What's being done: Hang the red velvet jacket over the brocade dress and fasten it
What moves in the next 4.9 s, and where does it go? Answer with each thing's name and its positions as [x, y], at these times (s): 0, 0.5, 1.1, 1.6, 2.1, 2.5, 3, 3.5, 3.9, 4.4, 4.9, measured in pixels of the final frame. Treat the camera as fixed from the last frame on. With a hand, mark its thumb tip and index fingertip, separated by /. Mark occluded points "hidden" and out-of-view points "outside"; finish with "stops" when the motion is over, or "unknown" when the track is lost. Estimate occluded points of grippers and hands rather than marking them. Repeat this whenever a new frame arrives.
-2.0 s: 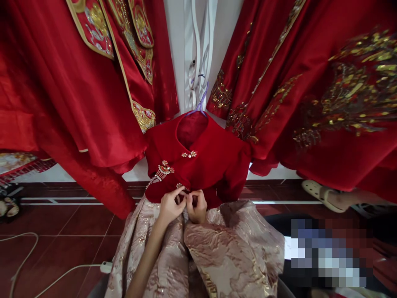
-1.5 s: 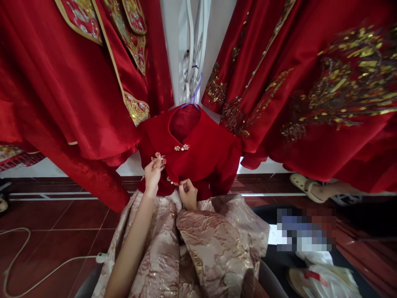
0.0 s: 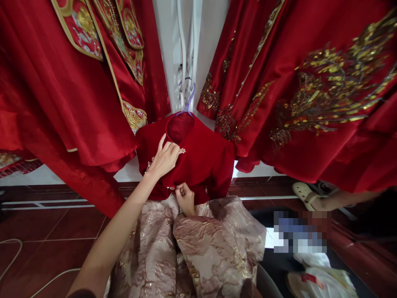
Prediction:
red velvet jacket: [187, 164] [185, 162] [184, 164] [185, 164] [186, 163] [192, 163] [188, 138] [183, 142] [173, 144] [154, 162] [137, 180]
pink brocade dress: [183, 244] [183, 244] [183, 244] [183, 244] [183, 244] [183, 244] [183, 244] [179, 219] [181, 213] [179, 217] [179, 216]
left hand: [181, 153]/[182, 154] [155, 179]/[157, 178] [167, 190]/[168, 187] [170, 188]/[172, 188] [170, 188]/[169, 187] [167, 140]/[153, 127] [134, 134]/[137, 131] [131, 134]/[134, 135] [148, 134]/[146, 129] unknown
right hand: [178, 189]/[178, 191] [176, 190]/[176, 193] [177, 190]/[176, 193] [177, 190]/[177, 192] [183, 185]/[183, 190] [166, 136]/[180, 138] [214, 144]/[228, 137] [216, 147]/[223, 152] [224, 138]/[227, 138] [225, 133]/[228, 131] [228, 134]/[226, 132]

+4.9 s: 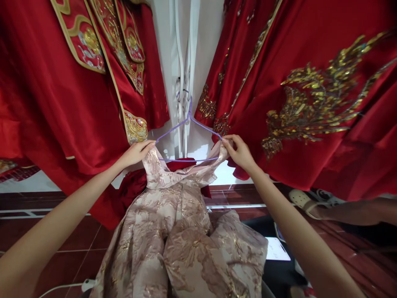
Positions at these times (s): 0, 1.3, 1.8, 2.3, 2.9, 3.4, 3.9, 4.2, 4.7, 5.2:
red velvet jacket: [177, 166] [177, 166] [177, 166] [177, 166] [177, 166] [177, 166] [177, 166] [136, 188] [135, 190] [135, 179]
pink brocade dress: [177, 225] [174, 235] [173, 233] [174, 229] [175, 232] [172, 232] [173, 229] [174, 226] stops
left hand: [154, 146]/[158, 144] [184, 173]/[183, 173] [189, 174]/[189, 174] [154, 148]/[154, 149] [139, 153]/[141, 153] unknown
right hand: [225, 142]/[223, 141] [244, 171]/[244, 171] [230, 149]/[228, 149] [221, 136]/[221, 138] [219, 135]/[221, 137] [217, 136]/[220, 139] stops

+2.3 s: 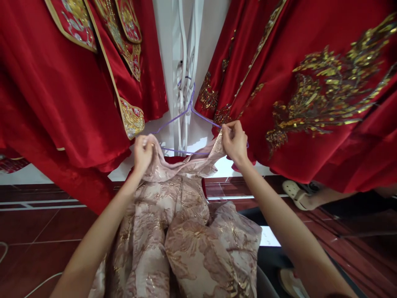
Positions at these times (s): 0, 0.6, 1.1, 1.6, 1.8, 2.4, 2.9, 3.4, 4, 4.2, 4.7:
red velvet jacket: [174, 161] [174, 161] [174, 161] [174, 161] [134, 181] [134, 183] [133, 172] [137, 165] [159, 148] [157, 145] [168, 140]
pink brocade dress: [175, 222] [175, 226] [174, 229] [176, 223] [177, 218] [178, 220] [182, 221] [187, 216] [189, 217] [187, 213] [178, 225]
left hand: [153, 140]/[152, 141] [137, 145]/[138, 145] unknown
right hand: [223, 127]/[223, 130] [221, 126]/[223, 128] [219, 128]/[221, 131] [218, 129]/[221, 132] [219, 129]/[222, 133] [218, 130]/[221, 133] [217, 129]/[220, 133] [222, 128]/[223, 133] [221, 130]/[222, 137] [212, 130]/[219, 139] [184, 149]/[187, 145]

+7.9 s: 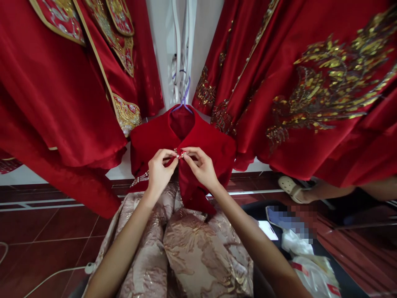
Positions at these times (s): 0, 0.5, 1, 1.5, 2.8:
left hand: [177, 159]/[177, 157] [180, 159]/[180, 158] [180, 159]/[181, 159] [180, 162]/[182, 158] [168, 169]/[170, 151]
right hand: [186, 158]/[183, 151] [185, 156]/[183, 150] [184, 158]/[183, 146] [183, 160]/[181, 145] [170, 185]/[173, 171]

